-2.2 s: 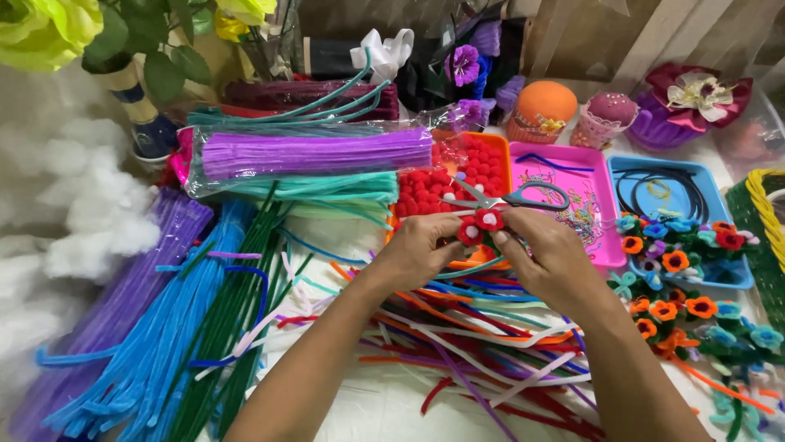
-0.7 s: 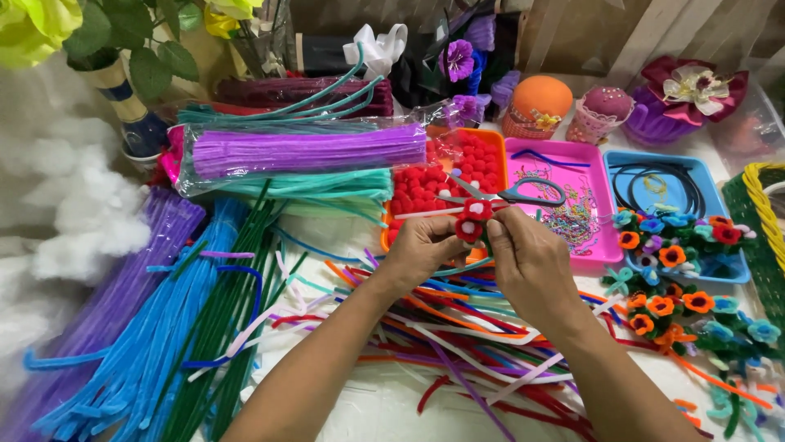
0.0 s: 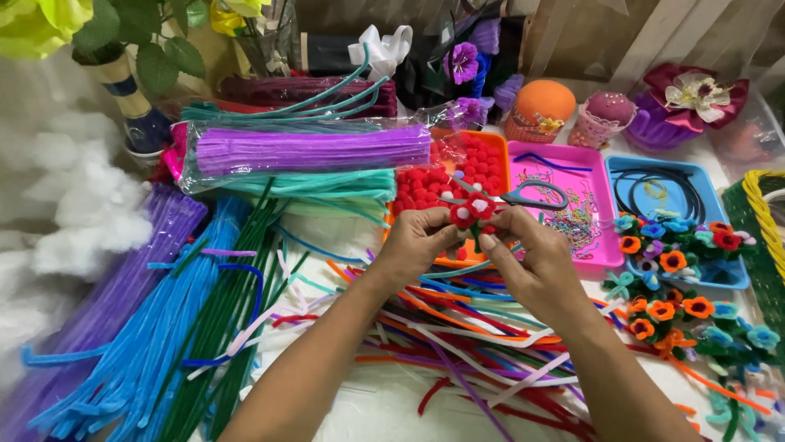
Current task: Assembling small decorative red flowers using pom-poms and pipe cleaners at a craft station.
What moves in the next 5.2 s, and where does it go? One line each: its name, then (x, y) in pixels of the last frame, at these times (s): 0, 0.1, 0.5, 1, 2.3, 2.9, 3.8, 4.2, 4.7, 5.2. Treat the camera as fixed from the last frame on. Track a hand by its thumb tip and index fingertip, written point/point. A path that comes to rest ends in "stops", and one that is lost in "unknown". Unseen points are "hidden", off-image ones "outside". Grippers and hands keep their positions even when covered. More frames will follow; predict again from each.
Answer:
red flower bouquet with green stem: (473, 216) (473, 212) (490, 249) (497, 230) (485, 214) (465, 221) (464, 210) (461, 208) (442, 203) (437, 198)
left hand: (467, 228)/(473, 230) (466, 228)/(474, 231) (480, 261)/(489, 260) (485, 238)/(487, 242) (479, 223)/(473, 237) (467, 242)/(466, 250) (468, 231)/(471, 228) (463, 231)/(464, 229) (450, 215)/(450, 216) (452, 215)/(451, 211)
right hand: (484, 235)/(482, 227) (482, 234)/(480, 227) (499, 251)/(479, 228) (510, 220)/(500, 206) (531, 199)/(512, 183) (536, 251)/(516, 245) (503, 319)/(507, 313) (494, 317)/(501, 311) (515, 303)/(512, 292) (509, 305)/(510, 294)

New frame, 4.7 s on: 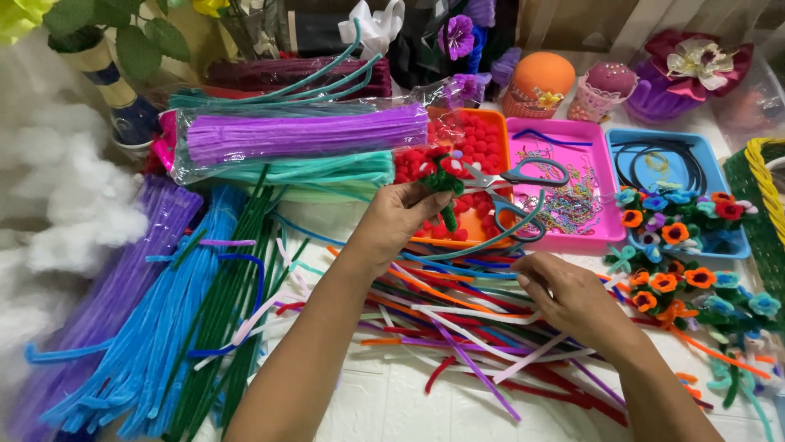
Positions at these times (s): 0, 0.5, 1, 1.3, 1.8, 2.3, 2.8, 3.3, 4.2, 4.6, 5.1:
red flower bouquet with green stem: (443, 182) (437, 177) (448, 181) (438, 175) (433, 174) (445, 183) (447, 186) (443, 184) (437, 213) (431, 213) (401, 196)
teal pipe cleaner: (495, 239) (495, 239) (495, 239) (495, 239) (495, 239) (495, 239) (492, 241) (485, 248) (513, 262) (517, 260) (483, 268)
left hand: (451, 194)/(451, 195) (454, 194)/(452, 190) (459, 203)/(458, 189) (452, 202)/(451, 187) (441, 196)/(447, 188) (449, 204)/(452, 193) (448, 208)/(453, 196) (449, 208)/(450, 198) (442, 229)/(443, 227) (434, 234)/(434, 223) (410, 214)/(413, 214)
right hand: (519, 280)/(516, 270) (513, 282)/(513, 272) (517, 279)/(515, 268) (505, 275)/(500, 267) (478, 313)/(481, 310) (517, 262)/(512, 253) (512, 240)/(508, 231) (494, 248)/(488, 240) (559, 296)/(558, 300) (585, 285)/(579, 283) (547, 279)/(538, 275)

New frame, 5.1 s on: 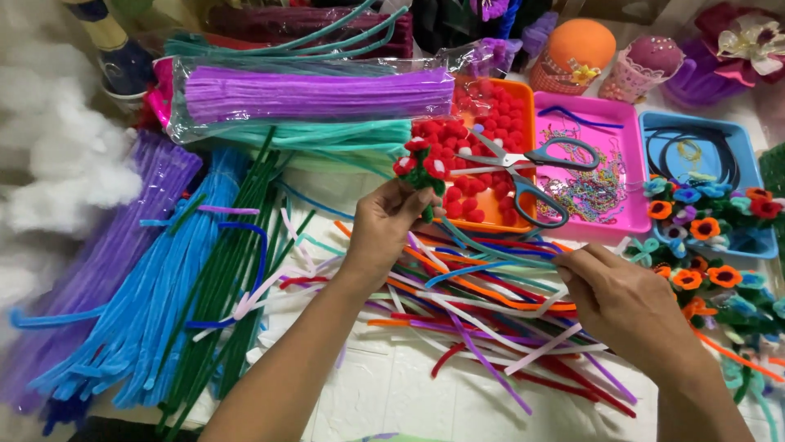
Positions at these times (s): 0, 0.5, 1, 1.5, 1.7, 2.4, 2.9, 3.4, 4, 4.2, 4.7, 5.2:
red flower bouquet with green stem: (421, 172) (440, 182) (460, 210) (455, 208) (458, 210) (503, 161) (524, 163) (526, 164) (519, 163) (516, 162) (498, 152) (506, 148)
white pipe cleaner: (497, 303) (499, 300) (507, 302) (528, 293) (533, 287) (570, 149) (582, 160) (515, 158) (509, 156) (507, 156) (511, 167) (488, 166)
teal pipe cleaner: (503, 255) (558, 272) stops
left hand: (430, 192)/(432, 193) (447, 208)/(450, 207) (466, 228)/(467, 221) (462, 226)/(464, 223) (461, 227)/(465, 219) (502, 189)/(503, 184) (508, 188)/(502, 169) (505, 186)/(503, 162) (508, 188)/(505, 173) (509, 184)/(503, 172) (488, 173)/(485, 166) (490, 173)/(484, 153)
right hand: (570, 270)/(560, 266) (535, 286)/(530, 277) (525, 301)/(515, 293) (553, 279)/(558, 293) (564, 280)/(565, 291) (597, 155)/(594, 165) (583, 174)/(573, 187) (559, 185)/(555, 198) (548, 189)/(538, 200) (542, 192)/(531, 200) (514, 208)/(502, 204) (512, 212)/(501, 203)

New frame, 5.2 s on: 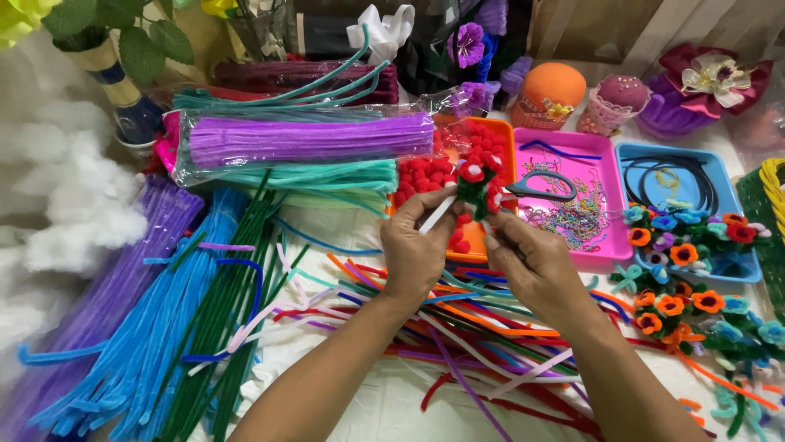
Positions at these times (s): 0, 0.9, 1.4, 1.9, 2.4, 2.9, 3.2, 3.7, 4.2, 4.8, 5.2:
red flower bouquet with green stem: (480, 184) (502, 183) (486, 183) (481, 189) (473, 186) (476, 198) (468, 201) (483, 212) (477, 211) (470, 217) (487, 206)
white pipe cleaner: (444, 206) (472, 216) (470, 229) (475, 227) (476, 228) (488, 254) (481, 242) (497, 252) (488, 241) (491, 246) (488, 235)
left hand: (466, 207)/(459, 189) (466, 211)/(478, 195) (466, 208)/(457, 181) (462, 204)/(470, 204) (465, 208)/(463, 205) (475, 225)/(480, 208) (478, 226)/(480, 199) (487, 237)/(495, 219) (479, 229)/(483, 217) (485, 244)/(488, 230) (487, 240)/(492, 222)
right hand: (489, 243)/(478, 234) (490, 241)/(477, 209) (490, 250)/(478, 216) (489, 247)/(473, 221) (460, 262)/(471, 201) (502, 247)/(480, 224) (486, 260)/(475, 228) (510, 261)/(503, 242) (502, 253)/(493, 245) (515, 252)/(504, 245) (519, 248)/(511, 245)

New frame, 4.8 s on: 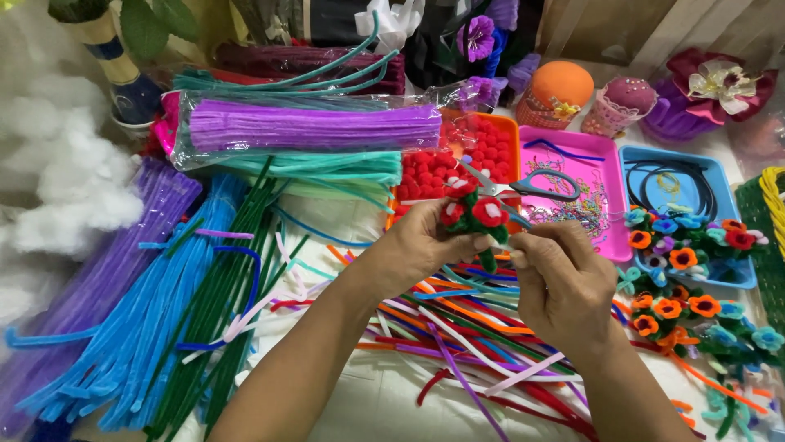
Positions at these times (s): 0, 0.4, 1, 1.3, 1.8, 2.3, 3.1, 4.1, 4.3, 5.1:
red flower bouquet with green stem: (476, 214) (493, 204) (482, 196) (493, 199) (490, 205) (488, 195) (502, 206) (505, 202) (515, 201) (506, 217)
white pipe cleaner: (497, 244) (495, 233) (476, 227) (498, 233) (497, 238) (477, 224) (484, 229) (492, 231) (497, 228) (505, 258)
left hand: (490, 242)/(494, 227) (492, 238)/(498, 220) (476, 225)/(480, 213) (486, 219)/(499, 215) (496, 245)/(502, 229) (466, 214)/(476, 208) (478, 222)/(482, 208) (495, 227)/(502, 209) (499, 229)/(504, 212) (504, 235)/(499, 216)
right hand: (522, 251)/(509, 244) (526, 247)/(517, 244) (493, 245)/(481, 227) (520, 243)/(509, 230) (528, 251)/(515, 243) (492, 250)/(484, 228) (487, 237)/(498, 241) (503, 230)/(506, 234) (509, 226)/(513, 231) (512, 228)/(502, 224)

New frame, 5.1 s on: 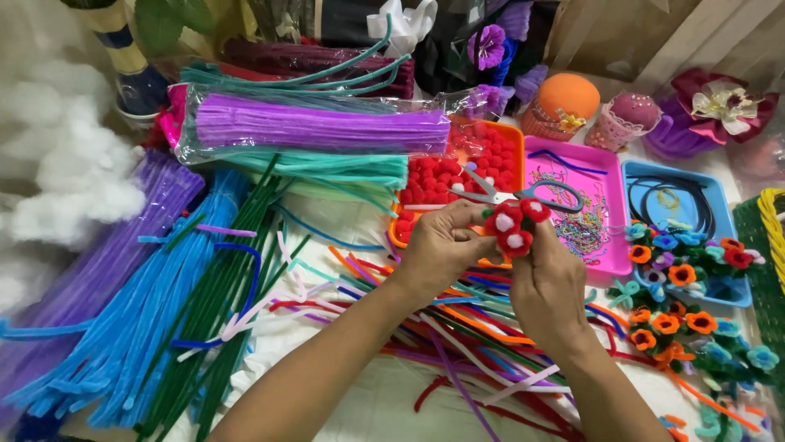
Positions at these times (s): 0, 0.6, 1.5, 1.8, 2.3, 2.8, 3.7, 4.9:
red flower bouquet with green stem: (514, 226) (514, 242) (517, 202) (507, 208) (500, 201) (497, 205) (513, 217) (519, 218)
white pipe cleaner: (512, 266) (517, 290) (495, 282) (517, 322) (554, 282) (611, 268) (637, 302) (577, 308)
left hand: (512, 243)/(507, 224) (492, 240)/(499, 229) (502, 233)/(521, 224) (494, 232)/(508, 234) (492, 219)/(498, 214) (491, 225)/(494, 219) (500, 237)/(514, 226) (506, 236)/(517, 230)
right hand: (520, 236)/(511, 232) (516, 250)/(497, 263) (513, 256)/(499, 254) (513, 265)/(498, 259) (505, 247)/(506, 248) (510, 252)/(504, 248) (510, 246)/(502, 238) (525, 246)/(527, 247)

